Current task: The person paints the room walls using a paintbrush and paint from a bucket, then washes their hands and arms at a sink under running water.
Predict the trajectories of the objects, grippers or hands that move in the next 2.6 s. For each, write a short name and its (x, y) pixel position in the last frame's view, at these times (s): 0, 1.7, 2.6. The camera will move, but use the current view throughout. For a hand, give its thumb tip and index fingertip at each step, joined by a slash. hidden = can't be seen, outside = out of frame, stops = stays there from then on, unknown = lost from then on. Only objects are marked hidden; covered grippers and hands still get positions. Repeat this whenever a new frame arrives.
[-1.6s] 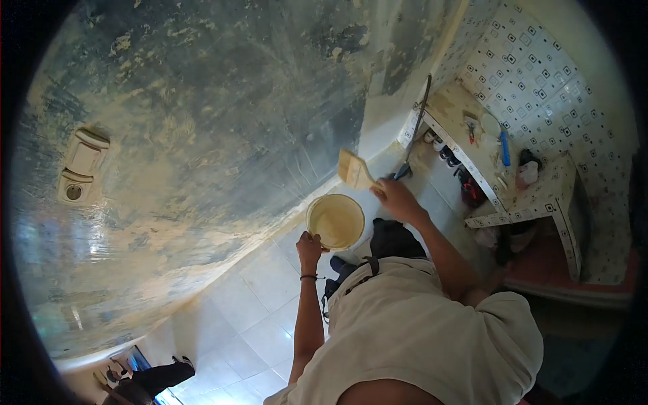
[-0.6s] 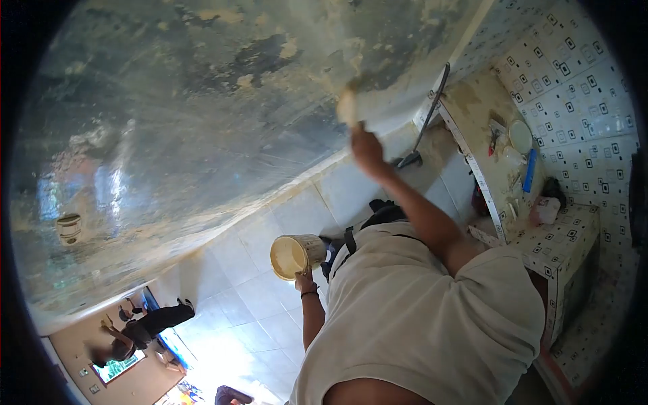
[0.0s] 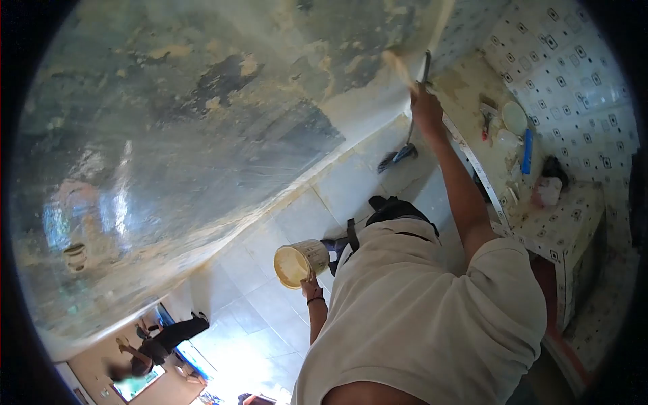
small cream paint bucket: (301, 262) (310, 239) (323, 212)
wide cream-handled paintbrush: (402, 71) (257, 182) (326, 76)
left hand: (313, 271)/(309, 274) (313, 256)/(312, 257) (331, 236)/(322, 235)
right hand: (408, 91)/(413, 93) (293, 186)/(293, 173) (344, 110)/(357, 110)

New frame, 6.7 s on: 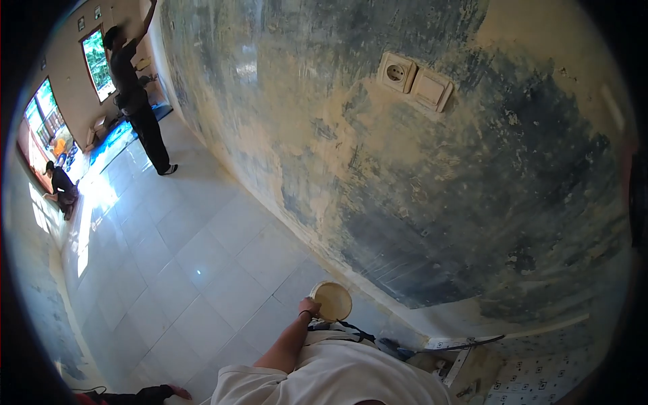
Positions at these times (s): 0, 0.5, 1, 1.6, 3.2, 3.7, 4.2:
small cream paint bucket: (331, 303) (341, 299) (338, 300) (347, 300) hidden (378, 313) (371, 315)
wide cream-handled paintbrush: (614, 109) (568, 174) (611, 112) (595, 143) hidden hidden hidden
left hand: (320, 304)/(314, 304) (328, 299)/(324, 297) (327, 300)/(322, 298) (334, 300)/(328, 297) unknown

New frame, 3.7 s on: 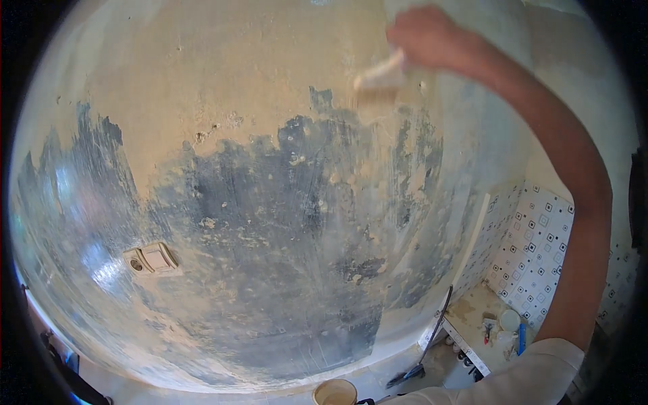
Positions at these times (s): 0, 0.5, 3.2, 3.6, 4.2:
small cream paint bucket: (335, 394) (333, 401) hidden (346, 389) (353, 394)
wide cream-handled paintbrush: (381, 78) hidden hidden (433, 86) (445, 66)
right hand: (416, 50)/(418, 45) (394, 24)/(400, 23) unknown

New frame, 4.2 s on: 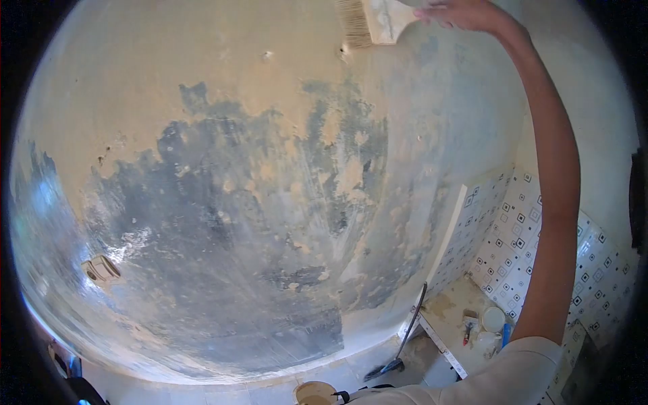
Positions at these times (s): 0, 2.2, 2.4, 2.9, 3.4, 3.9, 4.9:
small cream paint bucket: (316, 395) (328, 391) (337, 382) (361, 381) outside (432, 369) (465, 316)
wide cream-handled paintbrush: (379, 19) hidden (397, 300) (370, 385) outside (442, 373) (472, 316)
left hand: (309, 403)/(304, 403) (317, 399)/(312, 397) (321, 390)/(319, 385) (343, 383)/(344, 379) (359, 402)/(359, 402) (414, 377)/(415, 369) (455, 322)/(448, 318)
right hand: (434, 20)/(437, 18) (459, 223)/(463, 217) (406, 315)/(409, 315) (368, 389)/(372, 388) outside outside unknown

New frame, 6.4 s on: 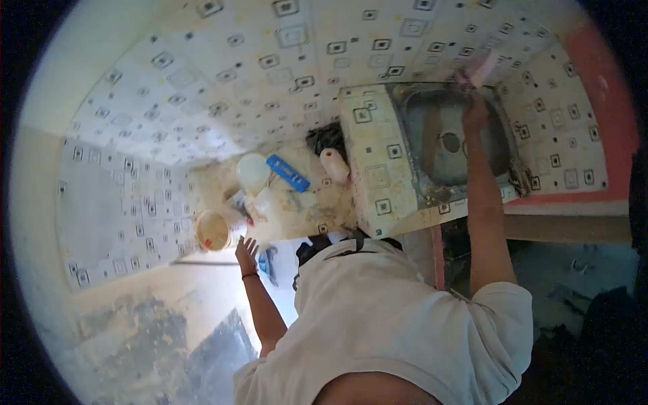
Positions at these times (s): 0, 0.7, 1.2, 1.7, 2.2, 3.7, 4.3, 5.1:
left hand: (240, 238)/(244, 236) (436, 101)/(442, 101) (453, 110)/(450, 102) (460, 104)/(455, 104) (453, 126)/(456, 125) (459, 114)/(458, 116) (445, 115)/(443, 117) (438, 119)/(437, 120)
right hand: (467, 99)/(472, 93) (449, 110)/(438, 110) (449, 101)/(440, 96) (448, 101)/(439, 97) (453, 104)/(443, 100) (458, 114)/(452, 114) (454, 120)/(451, 118) (450, 122)/(440, 119)

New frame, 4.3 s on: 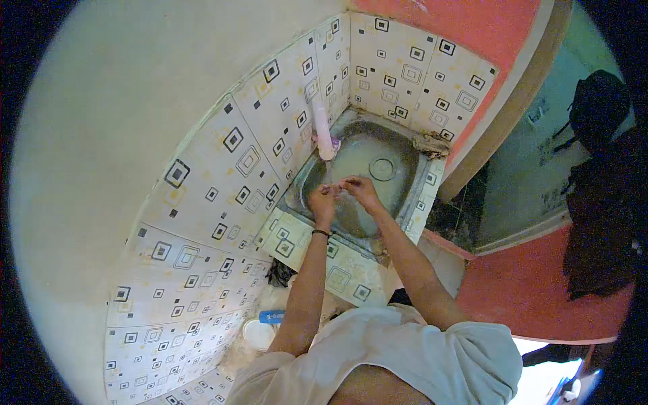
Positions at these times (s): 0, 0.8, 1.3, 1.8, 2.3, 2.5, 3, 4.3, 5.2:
left hand: (335, 184)/(336, 186) (333, 193)/(334, 193) (332, 196)/(332, 196) (334, 199)/(333, 199) (334, 184)/(338, 188) (341, 172)/(337, 177) (350, 167)/(349, 164) (343, 184)/(334, 181) (323, 177)/(333, 176)
right hand: (343, 183)/(341, 183) (343, 188)/(334, 193) (337, 192)/(330, 198) (336, 200)/(335, 203) (339, 184)/(333, 189) (342, 187)/(333, 191) (339, 174)/(332, 176) (323, 161)/(311, 167) (323, 146)/(310, 150)

